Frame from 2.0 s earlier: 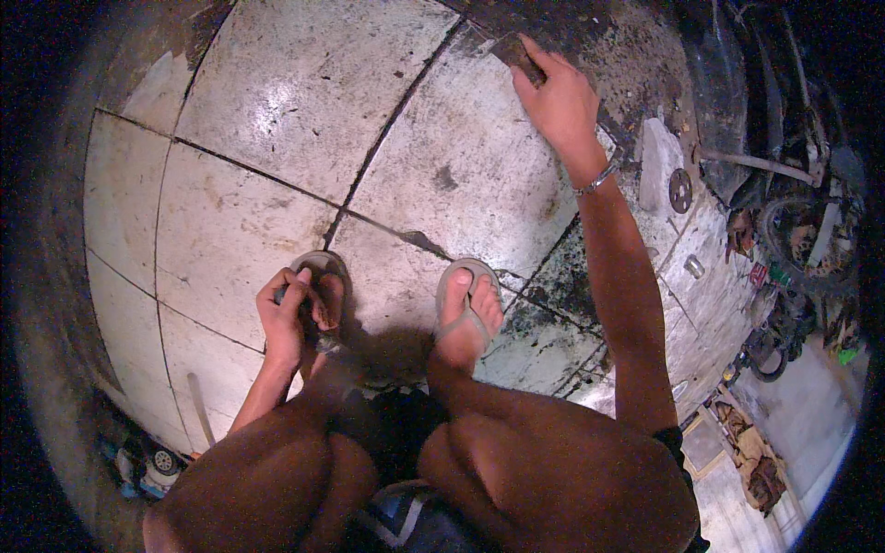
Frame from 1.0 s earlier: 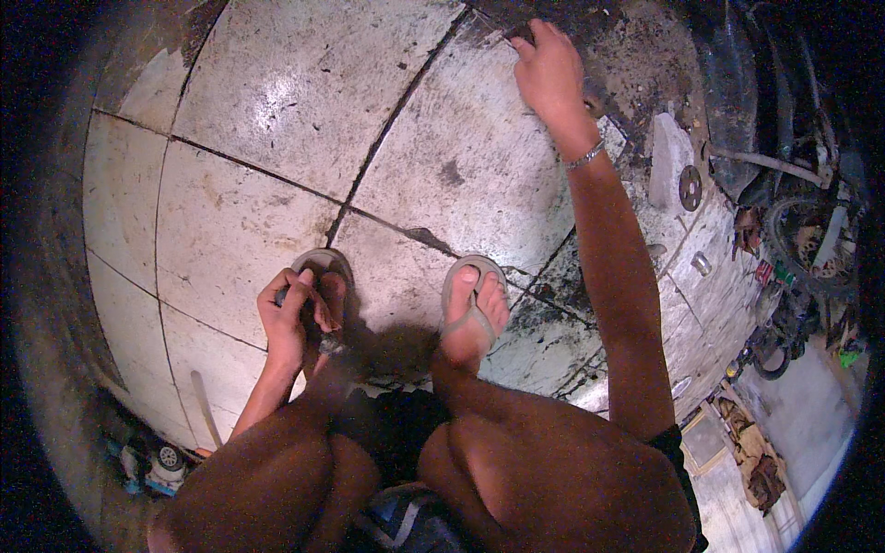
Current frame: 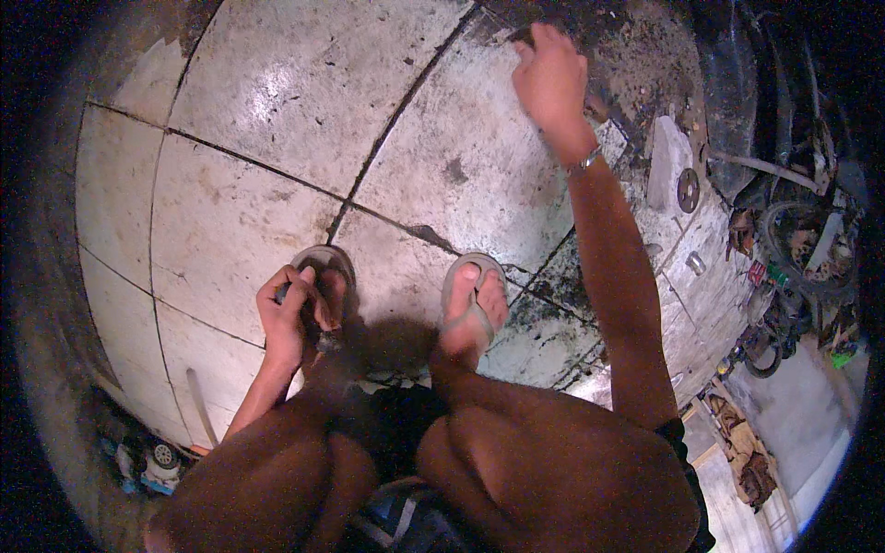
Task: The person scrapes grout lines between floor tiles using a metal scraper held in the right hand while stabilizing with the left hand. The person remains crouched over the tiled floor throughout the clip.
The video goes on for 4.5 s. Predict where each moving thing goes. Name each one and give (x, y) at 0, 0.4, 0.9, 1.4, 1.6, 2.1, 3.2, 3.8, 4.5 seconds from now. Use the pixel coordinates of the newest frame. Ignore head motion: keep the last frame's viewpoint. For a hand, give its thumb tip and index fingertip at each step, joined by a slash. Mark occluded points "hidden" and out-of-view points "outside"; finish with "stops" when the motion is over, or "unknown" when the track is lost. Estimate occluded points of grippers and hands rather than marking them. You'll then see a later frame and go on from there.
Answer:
rusty metal scraper with wooden handle: (549, 66) (549, 69) (513, 110) (492, 119) (506, 97) (469, 130) (505, 35) (500, 20) (519, 15)
dark-handled hammer: (310, 318) (310, 319) (323, 322) (339, 331) (335, 327) (325, 320) (313, 319) stops
left hand: (305, 267)/(305, 294) (308, 268)/(307, 296) (322, 267)/(319, 294) (337, 271)/(338, 291) (328, 267)/(331, 292) (287, 265)/(299, 287) stops
right hand: (517, 51)/(531, 31) (513, 60)/(523, 41) (478, 95)/(486, 81) (467, 90)/(471, 82) (462, 88)/(463, 81) (431, 110)/(431, 107) (480, 36)/(489, 18) (481, 28)/(492, 8) (488, 21)/(503, 0)

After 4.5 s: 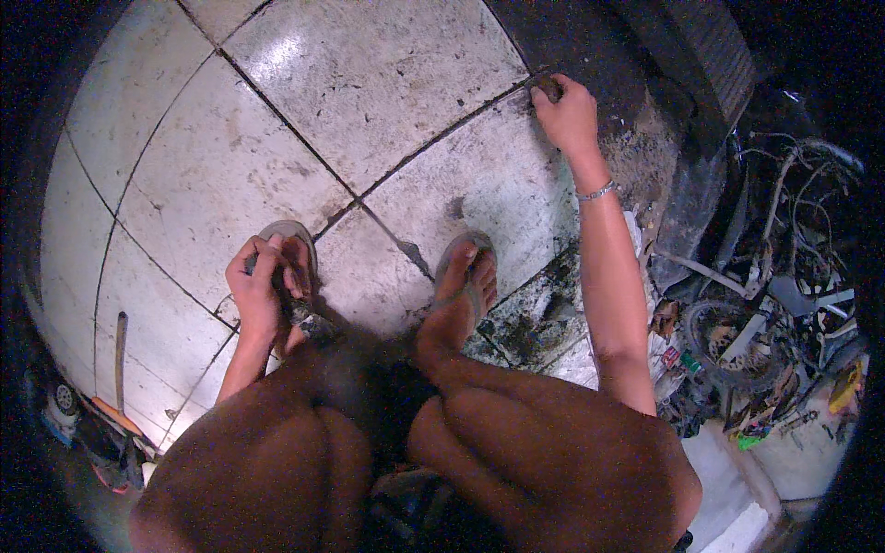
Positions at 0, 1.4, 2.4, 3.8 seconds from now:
rusty metal scraper with wooden handle: (553, 97) (534, 112) (519, 137) (547, 112)
right hand: (528, 93)/(545, 79) (506, 111)/(519, 101) (483, 125)/(495, 119) (519, 109)/(536, 101)

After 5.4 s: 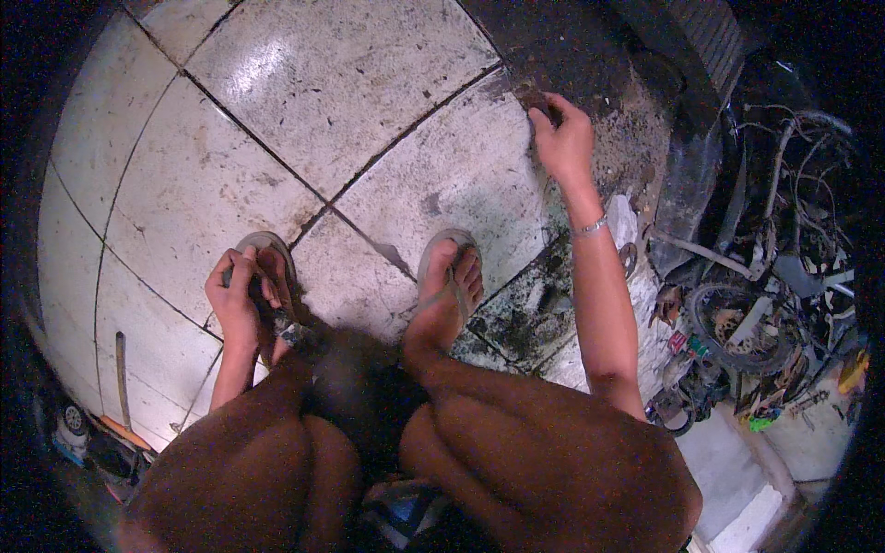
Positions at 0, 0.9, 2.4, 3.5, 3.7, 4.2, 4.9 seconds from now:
rusty metal scraper with wooden handle: (549, 118) (544, 192) (491, 112) (554, 81) (562, 72) (494, 121) (485, 130)
right hand: (530, 111)/(538, 95) (540, 173)/(528, 156) (458, 133)/(470, 107) (511, 91)/(527, 107) (515, 88)/(532, 106) (503, 122)/(497, 93) (501, 127)/(485, 92)

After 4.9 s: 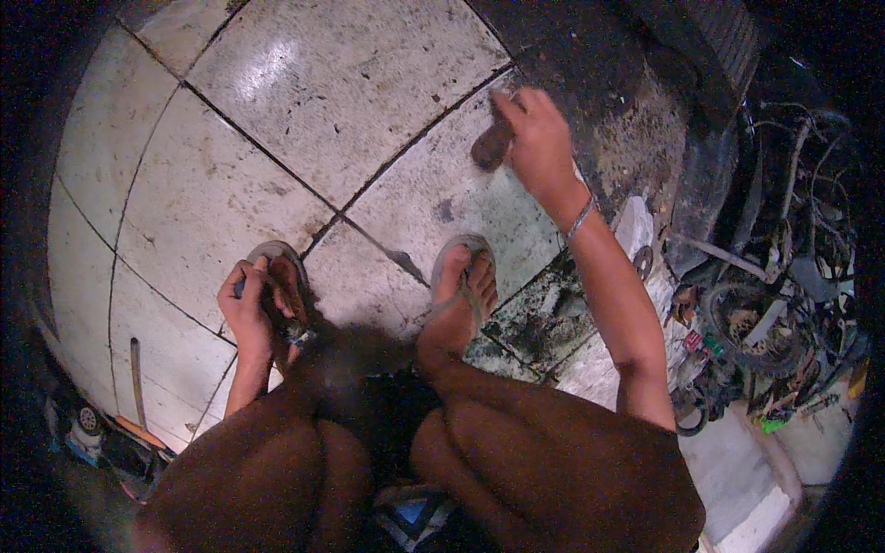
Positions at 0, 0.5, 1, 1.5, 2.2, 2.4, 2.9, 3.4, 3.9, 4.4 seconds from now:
rusty metal scraper with wooden handle: (498, 135) (497, 135) (511, 109) (518, 96) (506, 112) (512, 101) (513, 124) (535, 106) (517, 129) (513, 131)
right hand: (514, 132)/(497, 96) (507, 131)/(498, 94) (516, 120)/(509, 81) (517, 113)/(514, 75) (518, 118)/(507, 83) (521, 109)/(511, 75) (517, 127)/(514, 87) (529, 123)/(531, 81) (520, 140)/(510, 98) (523, 133)/(514, 93)

